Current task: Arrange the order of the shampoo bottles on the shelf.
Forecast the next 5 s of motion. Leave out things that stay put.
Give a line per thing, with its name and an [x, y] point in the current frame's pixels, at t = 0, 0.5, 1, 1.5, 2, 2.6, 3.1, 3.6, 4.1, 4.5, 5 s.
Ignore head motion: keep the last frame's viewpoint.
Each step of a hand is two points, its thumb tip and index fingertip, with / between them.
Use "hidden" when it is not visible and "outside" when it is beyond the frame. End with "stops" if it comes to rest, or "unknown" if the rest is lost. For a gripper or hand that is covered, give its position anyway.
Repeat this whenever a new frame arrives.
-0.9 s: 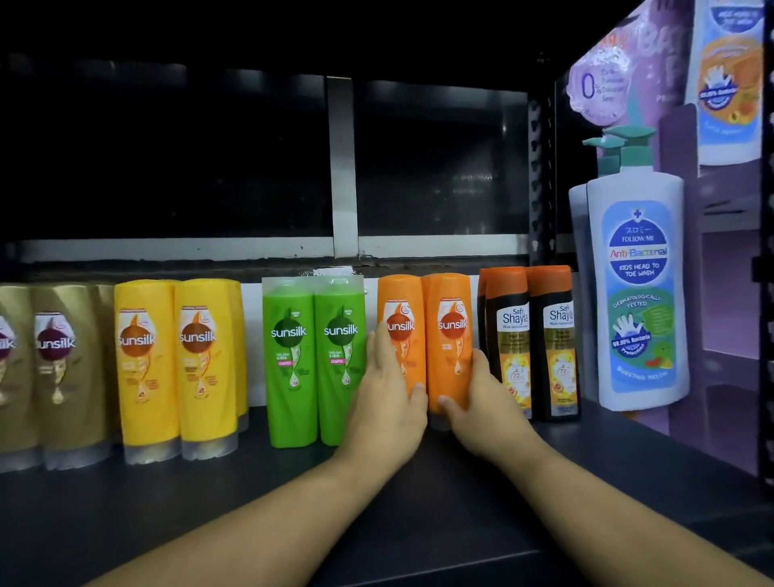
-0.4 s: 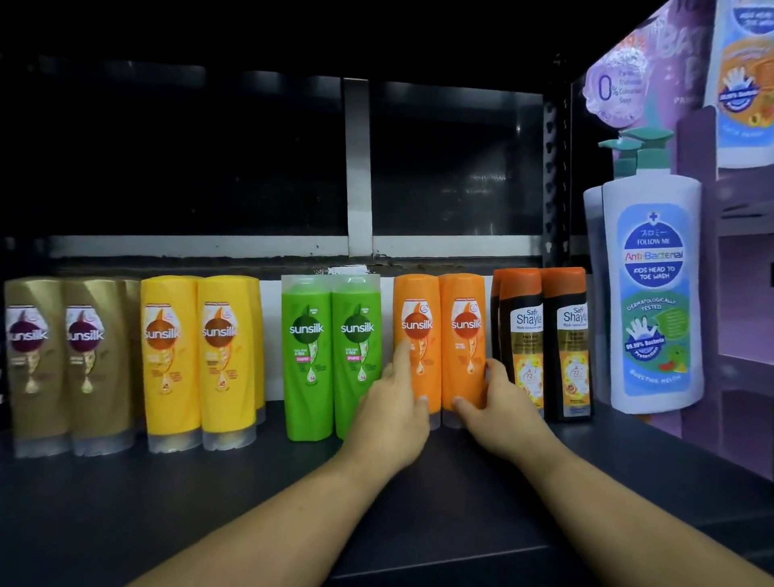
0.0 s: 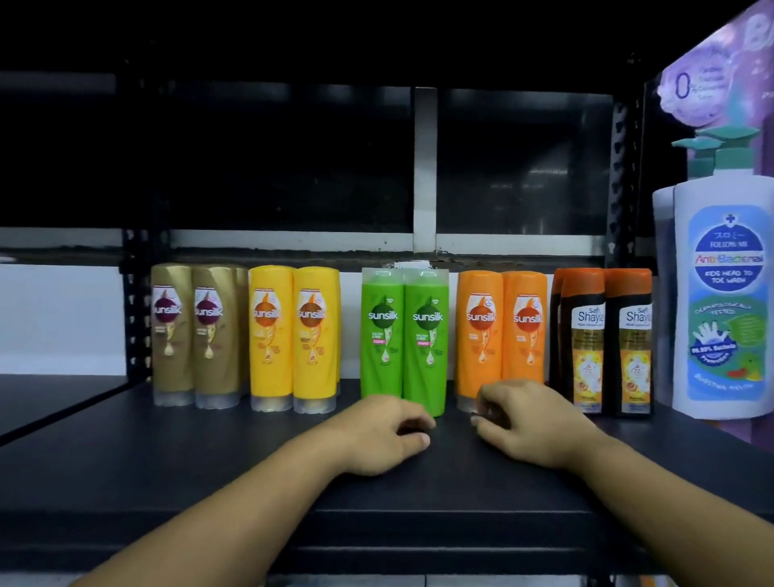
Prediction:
left hand: [430, 433]/[434, 421] [361, 387]/[361, 361] [382, 346]/[351, 285] [382, 379]/[369, 325] [373, 383]/[366, 333] [364, 376]/[363, 349] [244, 457]/[257, 436] [254, 328]/[239, 329] [278, 382]/[256, 324] [279, 379]/[258, 324] [242, 339]/[235, 320]
right hand: [473, 420]/[496, 419] [412, 369]/[437, 332] [411, 347]/[453, 291] [413, 389]/[435, 321] [412, 391]/[435, 322] [401, 363]/[417, 322] [295, 471]/[285, 436] [290, 368]/[320, 336] [299, 380]/[320, 341] [303, 379]/[323, 341] [273, 347]/[285, 309]

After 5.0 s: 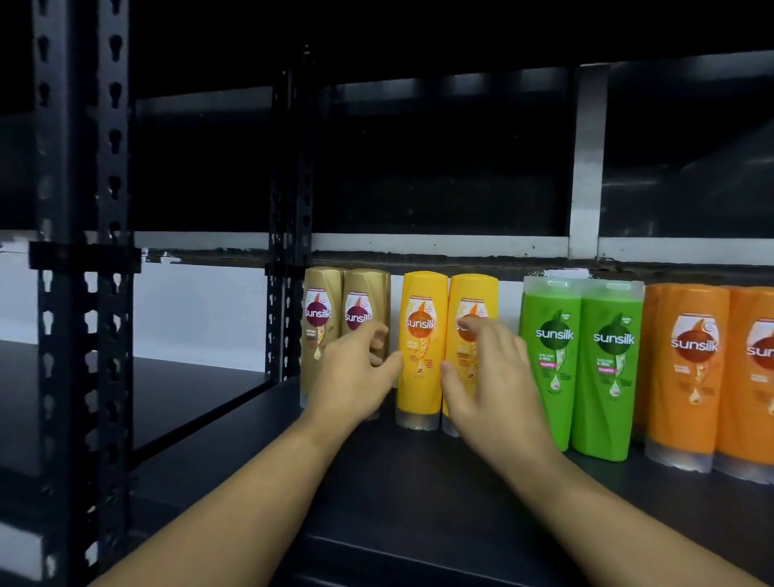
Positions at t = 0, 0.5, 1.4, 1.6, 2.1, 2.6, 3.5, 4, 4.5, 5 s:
left hand: [401, 350]/[390, 328] [322, 455]/[317, 421] [331, 342]/[295, 302] [330, 361]/[306, 304] [328, 381]/[316, 320] [323, 380]/[313, 323] [463, 475]/[453, 466] [554, 465]/[533, 429] [565, 429]/[531, 378] [552, 418]/[527, 374]
right hand: [444, 363]/[456, 321] [360, 475]/[356, 429] [325, 351]/[376, 315] [334, 370]/[382, 312] [347, 387]/[385, 313] [347, 389]/[386, 314] [509, 499]/[509, 471] [609, 492]/[604, 465] [593, 433]/[617, 400] [598, 433]/[616, 393]

